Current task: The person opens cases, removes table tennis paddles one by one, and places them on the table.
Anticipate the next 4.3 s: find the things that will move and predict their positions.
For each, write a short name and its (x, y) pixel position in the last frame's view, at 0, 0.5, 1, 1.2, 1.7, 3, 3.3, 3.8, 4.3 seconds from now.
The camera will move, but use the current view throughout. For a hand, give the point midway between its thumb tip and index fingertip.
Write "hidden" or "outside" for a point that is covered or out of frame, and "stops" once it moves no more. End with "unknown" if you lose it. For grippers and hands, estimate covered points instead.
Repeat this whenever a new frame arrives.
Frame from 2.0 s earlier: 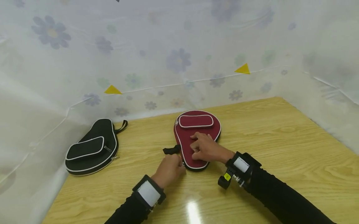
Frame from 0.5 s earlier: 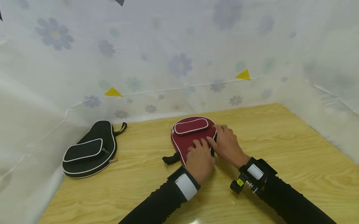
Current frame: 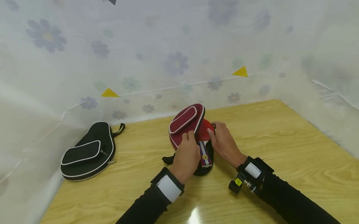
maroon paddle case with white piping: (191, 136) (181, 144) (175, 151) (175, 151) (175, 151) hidden hidden hidden (175, 151)
red paddle with multicolored striped handle: (206, 129) (206, 129) (206, 129) (197, 132) (198, 132) (198, 132) (198, 131) (198, 131) (216, 121)
left hand: (197, 140) (172, 141) (166, 154) stops
right hand: (211, 128) (197, 147) (198, 146) (201, 143) (205, 145) (205, 144) (205, 144) (207, 143) (224, 133)

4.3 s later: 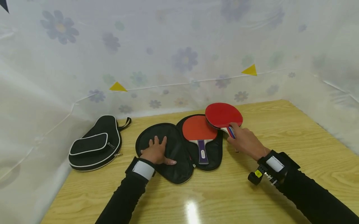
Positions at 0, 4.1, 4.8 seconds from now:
red paddle with multicolored striped handle: (225, 118) (286, 111) (286, 112)
right hand: (231, 132) (299, 123) (242, 126)

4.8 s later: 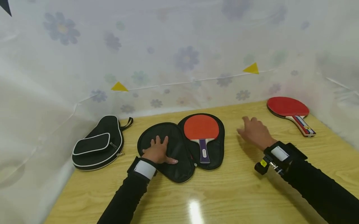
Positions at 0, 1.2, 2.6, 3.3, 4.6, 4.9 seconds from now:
orange-red paddle with purple handle: (201, 132) (201, 131) (242, 114) (254, 117) stops
right hand: (244, 125) (202, 146) (244, 126) (257, 128) (261, 128) (261, 128)

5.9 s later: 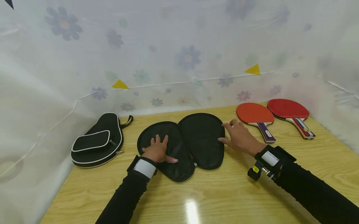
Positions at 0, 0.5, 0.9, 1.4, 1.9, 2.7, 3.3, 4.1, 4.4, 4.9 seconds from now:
maroon paddle case with white piping: hidden (182, 145) (183, 145) (196, 141) (205, 134) (204, 138) (202, 137) (187, 139) stops
right hand: (223, 133) (208, 151) (208, 151) (208, 143) (222, 127) (215, 147) (210, 161) (222, 143) stops

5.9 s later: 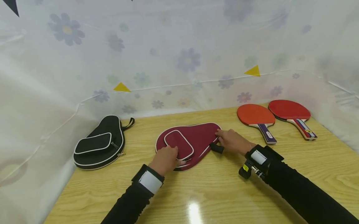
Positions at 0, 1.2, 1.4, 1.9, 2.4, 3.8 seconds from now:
left hand: (182, 160) (173, 151) (173, 151) (175, 154) (180, 157) (192, 161)
right hand: (218, 136) (202, 159) (201, 158) (204, 156) (205, 153) (206, 144)

